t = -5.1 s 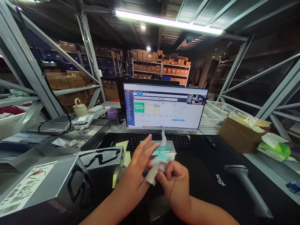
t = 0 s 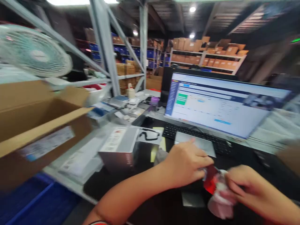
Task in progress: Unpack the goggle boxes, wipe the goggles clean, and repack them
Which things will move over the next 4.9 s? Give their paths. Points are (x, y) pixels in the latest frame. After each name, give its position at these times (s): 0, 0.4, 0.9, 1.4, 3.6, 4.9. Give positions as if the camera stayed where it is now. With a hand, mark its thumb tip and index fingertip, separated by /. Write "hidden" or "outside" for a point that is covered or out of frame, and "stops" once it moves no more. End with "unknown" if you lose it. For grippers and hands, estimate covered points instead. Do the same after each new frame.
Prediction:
mirrored sports goggles: (212, 179) (207, 173) (202, 153) (199, 150) (220, 155) (216, 145)
light gray cleaning cloth: (223, 197) (222, 184) (243, 158) (230, 153) (215, 163) (214, 161)
left hand: (207, 171)/(214, 168) (201, 158)/(212, 156) (192, 142)/(199, 136) (188, 141)/(195, 136) (213, 169)/(212, 165) (204, 155)/(207, 153)
right hand: (217, 192)/(243, 199) (225, 190)/(253, 195) (254, 160)/(272, 172) (232, 160)/(256, 176) (211, 163)/(222, 186) (214, 155)/(228, 176)

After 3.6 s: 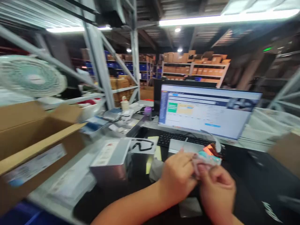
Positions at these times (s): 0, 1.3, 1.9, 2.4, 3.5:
mirrored sports goggles: (206, 158) (203, 149) (206, 172) (197, 187) (203, 174)
light gray cleaning cloth: (202, 166) (201, 164) (228, 167) hidden (217, 185)
left hand: (201, 173)/(201, 169) (193, 160)/(196, 157) (191, 174)/(195, 173) (196, 175)/(194, 179) (196, 172)/(198, 175)
right hand: (199, 166)/(211, 188) (200, 159)/(215, 178) (231, 182)/(252, 190) unknown

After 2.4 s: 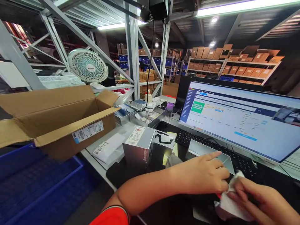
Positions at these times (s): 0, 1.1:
mirrored sports goggles: (220, 194) (232, 183)
left hand: (221, 181)/(217, 185) (223, 179)/(225, 183)

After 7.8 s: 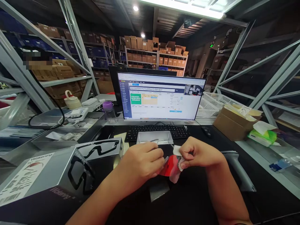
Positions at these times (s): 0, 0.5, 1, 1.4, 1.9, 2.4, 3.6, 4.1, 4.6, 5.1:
mirrored sports goggles: (168, 166) (170, 164) (172, 166) (170, 160) (156, 137) (148, 131) (162, 135) (170, 142) (174, 143) (168, 139)
light gray cleaning cloth: (177, 164) (182, 166) (181, 167) (180, 163) (192, 126) (159, 143) (171, 143) (181, 133) (179, 136) (177, 140)
left hand: (164, 164)/(161, 165) (167, 163)/(163, 163) (169, 165)/(167, 165) (165, 162)/(163, 159) (141, 141)/(144, 143) (144, 137)/(142, 138) (159, 150)/(165, 144) (163, 150)/(168, 146) (164, 153)/(170, 148) (160, 150)/(165, 146)
right hand: (179, 172)/(194, 158) (181, 172)/(195, 157) (178, 169)/(193, 157) (184, 162)/(196, 152) (205, 120)/(209, 124) (163, 145)/(170, 142) (171, 137)/(174, 134) (180, 130)/(180, 129) unknown

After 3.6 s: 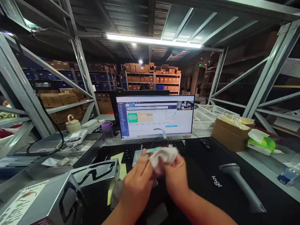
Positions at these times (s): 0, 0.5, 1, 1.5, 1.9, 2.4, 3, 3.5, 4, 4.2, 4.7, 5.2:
mirrored sports goggles: (154, 152) (162, 158) (166, 159) (160, 155) (157, 152) (158, 148) (159, 149) (160, 150) (162, 156) (159, 153) (156, 161) (147, 150)
light gray cleaning cloth: (163, 159) (171, 148) (169, 152) (168, 155) (155, 168) (157, 162) (157, 163) (166, 155) (172, 155) (156, 169) (167, 151) (152, 167)
left hand: (152, 168)/(158, 160) (156, 168)/(161, 163) (156, 170)/(163, 165) (153, 168)/(159, 162) (150, 164)/(153, 160) (147, 164)/(154, 161) (150, 166)/(154, 158) (156, 169)/(158, 164) (155, 168)/(160, 165) (150, 167)/(153, 165) (148, 166)/(157, 161) (144, 162)/(146, 153)
right hand: (161, 153)/(166, 150) (169, 146)/(170, 144) unknown

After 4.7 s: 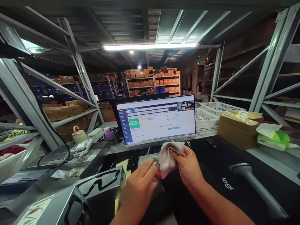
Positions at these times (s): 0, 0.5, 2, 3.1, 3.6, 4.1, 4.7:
mirrored sports goggles: (158, 167) (149, 157) (154, 159) (155, 165) (160, 184) (151, 162) (157, 160)
light gray cleaning cloth: (169, 157) (155, 174) (151, 189) (185, 172) (179, 185) (171, 179) (162, 172)
left hand: (151, 173)/(159, 168) (147, 169)/(148, 159) (155, 179)/(156, 162) (149, 179)/(151, 165) (151, 184)/(158, 176) (142, 169)/(143, 158) (154, 173)/(152, 161)
right hand: (168, 151)/(173, 153) (155, 166)/(168, 178) (157, 176)/(170, 185) (187, 163)/(196, 164) (185, 170)/(194, 173) unknown

